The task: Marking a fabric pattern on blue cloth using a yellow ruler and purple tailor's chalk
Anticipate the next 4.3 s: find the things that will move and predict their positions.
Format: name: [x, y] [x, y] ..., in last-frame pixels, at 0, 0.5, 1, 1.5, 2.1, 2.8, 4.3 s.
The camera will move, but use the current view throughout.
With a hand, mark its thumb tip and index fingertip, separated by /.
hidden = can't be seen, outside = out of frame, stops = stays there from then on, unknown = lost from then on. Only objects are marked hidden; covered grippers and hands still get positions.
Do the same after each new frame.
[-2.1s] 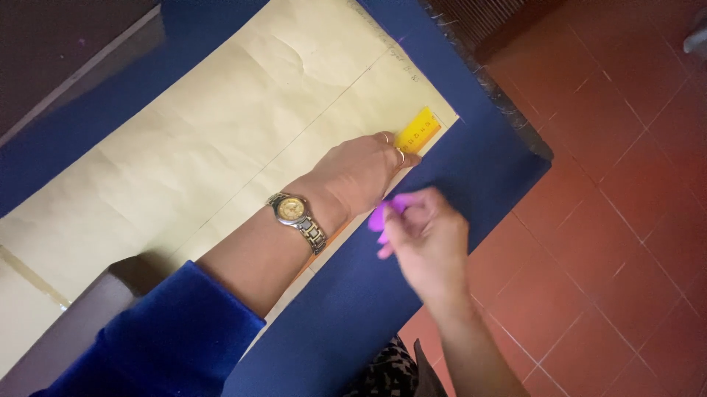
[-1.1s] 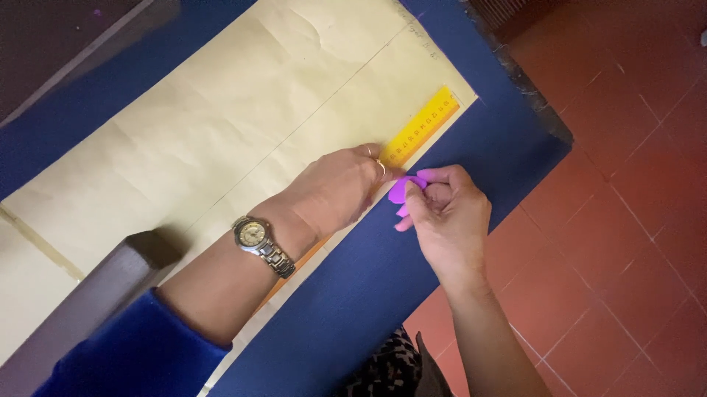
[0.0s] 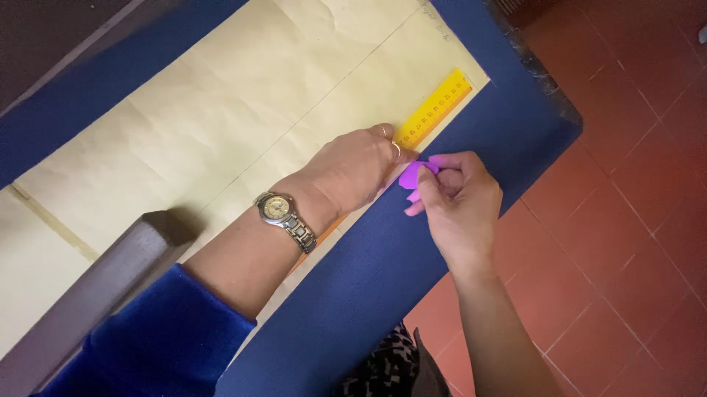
purple tailor's chalk: [415, 175] [391, 203] [402, 199] [389, 205] [348, 254] [386, 210] [356, 238]
left hand: [383, 180]/[412, 163] [385, 171]/[414, 163] [360, 206]/[378, 193] [361, 206]/[387, 191] [364, 203]/[387, 188] [351, 219]/[369, 206] [327, 245]/[352, 226]
right hand: [421, 172]/[427, 162] [391, 203]/[398, 195] [409, 196]/[413, 186] [395, 200]/[402, 191] [352, 251]/[359, 239] [394, 206]/[398, 197] [364, 233]/[370, 223]

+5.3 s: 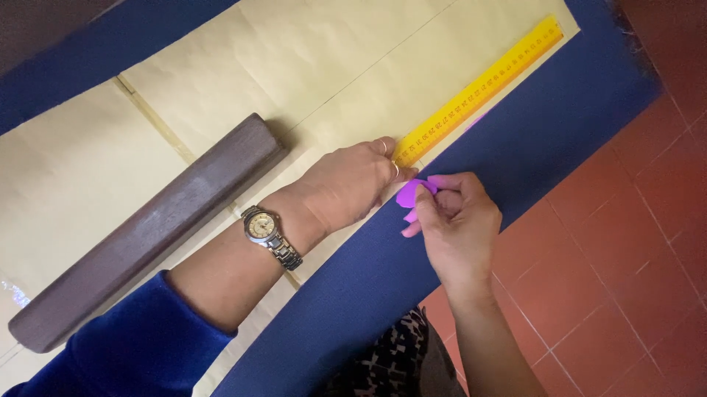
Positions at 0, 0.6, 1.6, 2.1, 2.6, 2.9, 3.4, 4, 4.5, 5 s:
purple tailor's chalk: [413, 194] [381, 232] [399, 209] [342, 269] [376, 230] [372, 233] [324, 288] [369, 236] [372, 232] [341, 273]
left hand: [380, 196]/[407, 181] [372, 194]/[402, 179] [360, 218]/[390, 203] [358, 215]/[390, 199] [334, 229]/[356, 227] [339, 241]/[355, 218] [341, 238]/[355, 222] [348, 226]/[356, 219] [349, 223]/[356, 221] [344, 234]/[359, 219]
right hand: [419, 191]/[426, 182] [385, 229]/[392, 221] [406, 204]/[412, 194] [348, 261]/[354, 252] [378, 225]/[389, 222] [378, 229]/[386, 219] [329, 282]/[335, 270] [376, 232]/[384, 223] [379, 228]/[386, 218] [348, 267]/[352, 257]

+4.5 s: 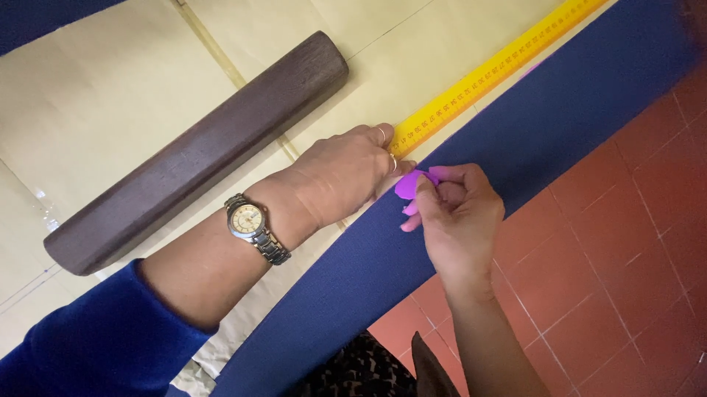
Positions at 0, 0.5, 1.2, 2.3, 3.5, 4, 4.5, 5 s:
purple tailor's chalk: [413, 184] [378, 225] [392, 205] [355, 237] [526, 29] outside outside outside
left hand: [385, 179]/[390, 178] [376, 192]/[391, 177] [355, 211]/[406, 171] [370, 189]/[417, 159] [229, 274]/[230, 245] [264, 118]/[241, 88] [264, 54]/[228, 22] [266, 51]/[207, 13]
right hand: [423, 179]/[428, 171] [387, 219]/[390, 210] [401, 201]/[407, 195] [358, 234]/[366, 229] [539, 33]/[544, 30] outside outside outside

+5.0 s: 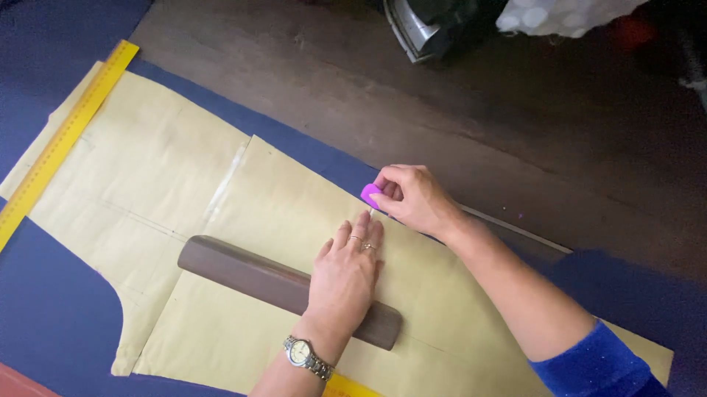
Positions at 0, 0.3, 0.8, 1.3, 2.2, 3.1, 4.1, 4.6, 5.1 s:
purple tailor's chalk: [372, 195] [369, 196] [373, 199] [406, 213] [417, 219] [457, 242] [455, 244] [518, 265] [496, 261]
left hand: [378, 264]/[375, 223] [380, 263]/[379, 222] [378, 265]/[385, 227] [390, 263]/[386, 228] [403, 283]/[410, 241] [403, 280]/[411, 241] [442, 299]/[461, 263] [457, 313]/[472, 272] [491, 323]/[494, 282]
right hand: [367, 195]/[378, 198] [364, 195]/[374, 198] [375, 197]/[374, 199] [408, 213]/[406, 214] [418, 219]/[418, 220] [459, 244]/[457, 245] [452, 241]/[462, 249] [511, 265]/[513, 268] [493, 262]/[495, 266]

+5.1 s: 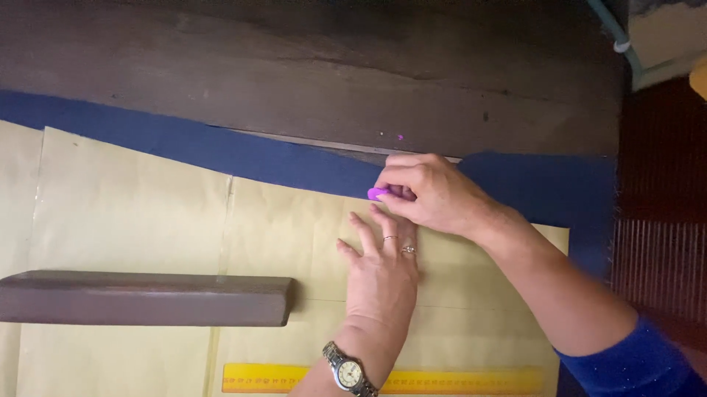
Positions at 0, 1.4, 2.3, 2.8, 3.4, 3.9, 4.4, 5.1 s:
purple tailor's chalk: [380, 194] [434, 205] [475, 207] [465, 206] [492, 211] [507, 210] [559, 193] [512, 216]
left hand: [403, 255]/[398, 214] [456, 265]/[452, 228] [474, 257]/[481, 230] [471, 253]/[455, 233] [473, 251]/[481, 231] [475, 249]/[513, 227] [485, 298]/[505, 262] [490, 298]/[533, 261]
right hand: [376, 196]/[381, 200] [434, 207]/[429, 209] [474, 208]/[472, 211] [462, 210]/[465, 213] [494, 217]/[494, 223] [510, 212]/[502, 210] [553, 198]/[551, 190] [513, 218]/[507, 215]

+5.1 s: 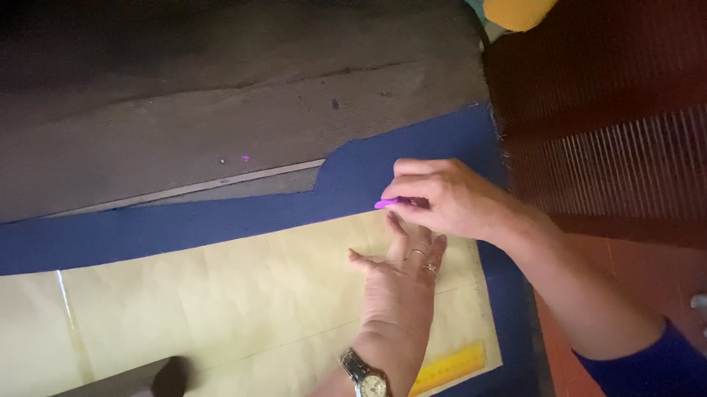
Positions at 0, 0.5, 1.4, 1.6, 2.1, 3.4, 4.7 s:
purple tailor's chalk: [390, 204] [386, 206] [431, 197] [429, 199] [470, 186] [508, 216] outside
left hand: [409, 287]/[441, 234] [411, 291]/[443, 235] [432, 281]/[455, 230] [429, 289]/[454, 230] [425, 278]/[457, 224] [417, 277]/[450, 238] outside
right hand: [391, 206]/[385, 204] [388, 212]/[383, 212] [434, 198]/[426, 196] [433, 199]/[425, 197] [477, 190]/[466, 183] [516, 221]/[512, 209] outside

